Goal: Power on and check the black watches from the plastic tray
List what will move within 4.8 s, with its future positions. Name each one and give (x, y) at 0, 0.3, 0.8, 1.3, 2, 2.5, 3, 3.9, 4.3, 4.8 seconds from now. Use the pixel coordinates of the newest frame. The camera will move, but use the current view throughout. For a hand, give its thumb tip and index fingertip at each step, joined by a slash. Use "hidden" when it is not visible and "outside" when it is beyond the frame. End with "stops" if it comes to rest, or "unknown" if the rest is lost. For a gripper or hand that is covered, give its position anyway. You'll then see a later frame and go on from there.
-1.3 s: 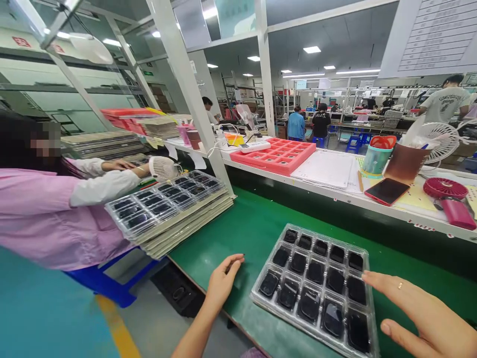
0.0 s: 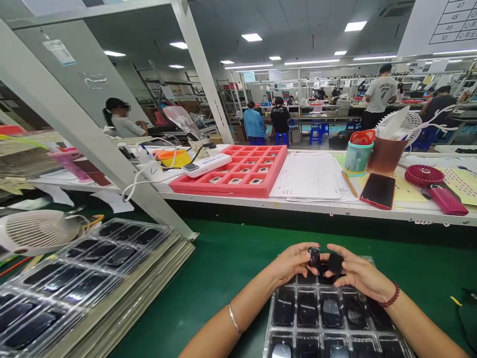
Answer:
left hand: (312, 254)/(319, 246) (315, 247)/(323, 241) (313, 250)/(321, 242) (317, 256)/(321, 244) (324, 261)/(326, 250) (326, 263)/(327, 253) (325, 261)/(327, 254) (323, 266)/(325, 251) (318, 263)/(324, 249) (320, 254)/(326, 253)
right hand: (339, 262)/(329, 247) (340, 254)/(331, 242) (342, 256)/(332, 241) (341, 264)/(331, 249) (338, 262)/(331, 252) (337, 261)/(330, 253) (336, 261)/(329, 254) stops

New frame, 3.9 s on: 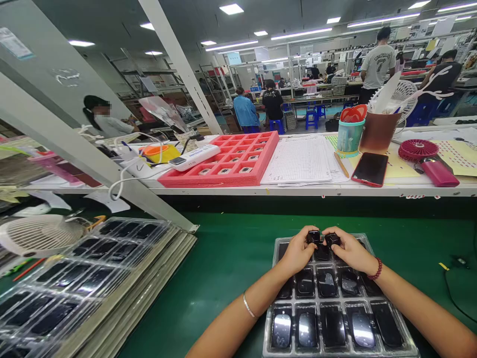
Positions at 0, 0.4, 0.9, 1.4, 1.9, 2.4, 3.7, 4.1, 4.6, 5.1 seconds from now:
left hand: (317, 246)/(319, 232) (312, 243)/(318, 230) (313, 235)/(319, 233) (317, 244)/(319, 228) (315, 242)/(320, 236) stops

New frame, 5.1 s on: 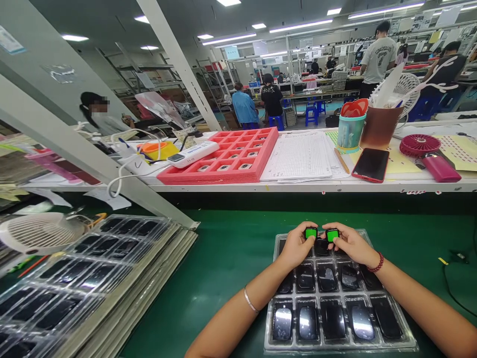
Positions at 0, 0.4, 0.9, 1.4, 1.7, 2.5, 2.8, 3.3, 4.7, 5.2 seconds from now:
right hand: (332, 240)/(323, 229) (331, 241)/(323, 227) (331, 235)/(323, 232) (331, 237)/(328, 239) (331, 238)/(328, 239) (331, 241)/(326, 229) (331, 239)/(325, 233) (332, 238)/(325, 225) stops

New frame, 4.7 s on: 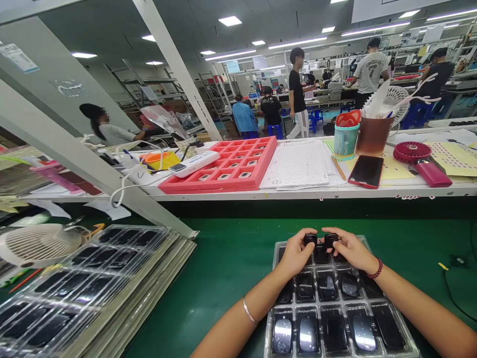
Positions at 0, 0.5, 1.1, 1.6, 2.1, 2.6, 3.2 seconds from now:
black smartwatch body: (310, 240) (310, 238) (305, 228) (312, 239) (314, 242) stops
black smartwatch body: (331, 240) (330, 238) (337, 226) (332, 236) (334, 240) stops
left hand: (315, 246)/(317, 233) (314, 248)/(316, 230) (301, 225)/(315, 229) (320, 255)/(317, 232) (319, 246)/(320, 231) stops
right hand: (331, 244)/(322, 230) (331, 247)/(322, 229) (342, 222)/(328, 229) (331, 248)/(327, 227) (330, 246)/(326, 235) (329, 251)/(324, 238) (330, 246)/(324, 238)

